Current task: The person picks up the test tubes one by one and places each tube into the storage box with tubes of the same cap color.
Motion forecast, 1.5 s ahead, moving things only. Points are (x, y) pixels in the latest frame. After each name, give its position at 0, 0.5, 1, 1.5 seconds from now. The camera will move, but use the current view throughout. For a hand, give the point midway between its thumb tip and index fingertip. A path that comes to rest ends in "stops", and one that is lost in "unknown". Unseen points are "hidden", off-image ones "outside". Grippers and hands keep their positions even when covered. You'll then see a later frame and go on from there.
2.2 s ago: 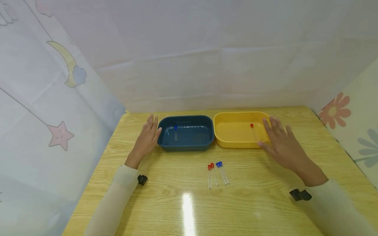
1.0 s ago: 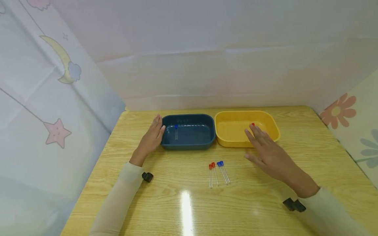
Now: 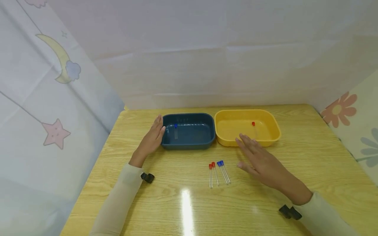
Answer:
right hand: (242, 153) (241, 155) (239, 158) (235, 164)

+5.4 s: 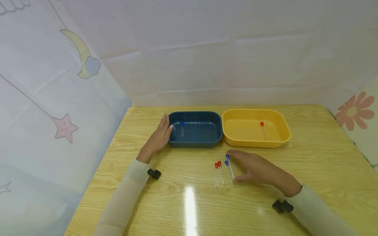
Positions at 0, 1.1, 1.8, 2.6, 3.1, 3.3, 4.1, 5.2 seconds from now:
blue-capped test tube: (231, 167) (226, 161) (221, 154) (218, 147) (216, 145) (214, 144) (212, 141) (207, 136)
right hand: (235, 168) (230, 161) (225, 154) (220, 148) (218, 146) (217, 145) (216, 142) (210, 136)

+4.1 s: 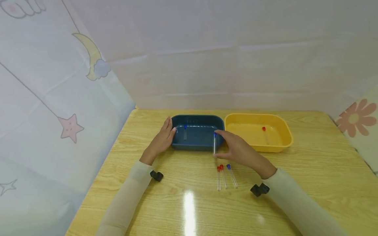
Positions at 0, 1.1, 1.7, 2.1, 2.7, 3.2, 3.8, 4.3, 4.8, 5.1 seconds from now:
blue-capped test tube: (214, 144) (210, 139) (208, 137) (206, 136) (203, 134) (203, 132) (203, 131) (201, 131) (198, 131) (197, 131)
right hand: (218, 145) (213, 139) (210, 137) (209, 136) (206, 135) (206, 132) (206, 131) (204, 131) (201, 131) unknown

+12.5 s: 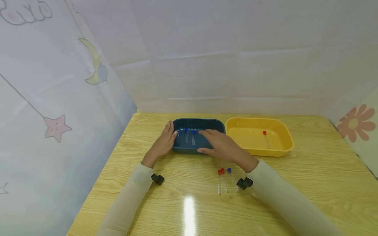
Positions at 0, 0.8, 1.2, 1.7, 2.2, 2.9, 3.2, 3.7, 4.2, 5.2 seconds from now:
right hand: (203, 142) (206, 147) (208, 150) (213, 153) (217, 157) (220, 165) (222, 167) (226, 172) unknown

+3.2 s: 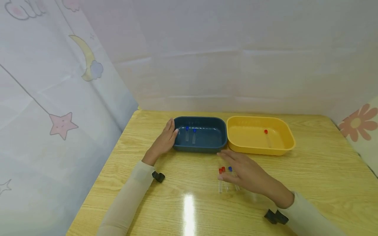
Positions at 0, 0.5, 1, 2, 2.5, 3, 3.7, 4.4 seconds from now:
blue-capped test tube: (234, 179) (234, 179) (234, 179) (234, 179) (234, 179) (234, 178) (232, 174) (228, 171)

